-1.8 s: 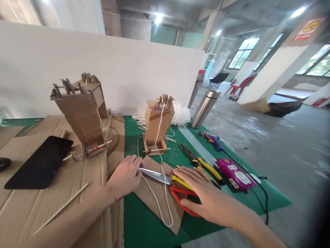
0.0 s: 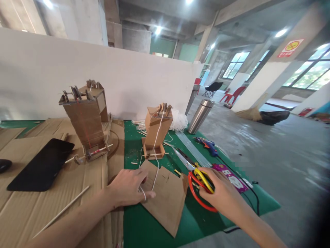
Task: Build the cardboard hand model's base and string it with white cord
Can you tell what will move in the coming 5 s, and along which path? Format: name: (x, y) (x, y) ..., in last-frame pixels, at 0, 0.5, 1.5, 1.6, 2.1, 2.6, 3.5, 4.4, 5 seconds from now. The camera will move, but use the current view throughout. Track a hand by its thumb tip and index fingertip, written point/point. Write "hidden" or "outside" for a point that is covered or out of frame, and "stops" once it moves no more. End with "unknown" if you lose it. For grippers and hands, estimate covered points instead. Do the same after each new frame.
scissors with red and yellow handles: (195, 176) (185, 172) (188, 166) stops
white cord: (157, 173) (155, 173) (147, 183) (146, 179) (146, 176) (148, 175) (148, 175) (148, 175) (151, 177)
left hand: (152, 192)/(145, 184) (139, 188)/(143, 188) (137, 184)/(150, 187) (132, 179)/(147, 176) (134, 162)/(137, 160) (142, 156)/(144, 154) (141, 156)/(144, 156) (142, 155)/(148, 149) (142, 155)/(147, 149)
right hand: (204, 185)/(197, 170) (192, 178)/(187, 168) (155, 176)/(154, 181) (155, 175)/(157, 182) (157, 175)/(162, 181) (156, 175)/(161, 182) (155, 175)/(162, 182) (156, 176)/(159, 183) (170, 154)/(168, 152)

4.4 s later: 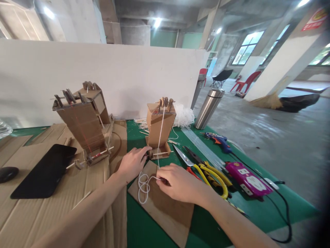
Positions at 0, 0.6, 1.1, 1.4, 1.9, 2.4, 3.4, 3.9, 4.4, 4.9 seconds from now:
right hand: (160, 179)/(164, 187) (175, 153)/(173, 151) (172, 151)/(173, 156) (171, 152)/(172, 157) (172, 151)/(172, 156) (174, 151)/(174, 154) (172, 152)/(173, 155) stops

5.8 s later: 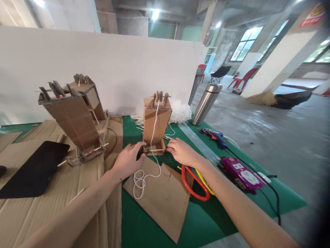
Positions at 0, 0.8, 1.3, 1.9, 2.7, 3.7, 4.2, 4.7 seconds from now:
white cord: (150, 174) (150, 174) (150, 174) (150, 174) (150, 174) (150, 173) (159, 180) (153, 180)
right hand: (167, 148)/(168, 154) (167, 150)/(167, 150) (167, 150)/(167, 150) (168, 150)/(168, 150) (167, 150)/(168, 150) (167, 161)/(164, 166) (188, 167)/(183, 173) (169, 178)/(164, 185)

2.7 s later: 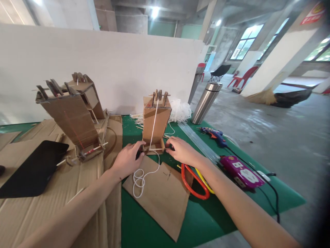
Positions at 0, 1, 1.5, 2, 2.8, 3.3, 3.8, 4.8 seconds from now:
white cord: (150, 172) (150, 172) (159, 179) (153, 179) (152, 178) stops
right hand: (167, 149)/(167, 149) (166, 160)/(164, 165) (188, 166)/(183, 172) (168, 177)/(163, 184) (149, 161)/(148, 158) (147, 163)/(144, 152) (147, 164)/(145, 158) (146, 162)/(139, 153)

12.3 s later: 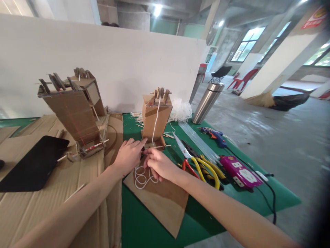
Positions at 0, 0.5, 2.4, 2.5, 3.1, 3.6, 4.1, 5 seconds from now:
left hand: (140, 150)/(146, 140) (140, 151)/(146, 143) (144, 148)/(145, 149) stops
right hand: (148, 163)/(144, 156) (149, 149)/(156, 149) unknown

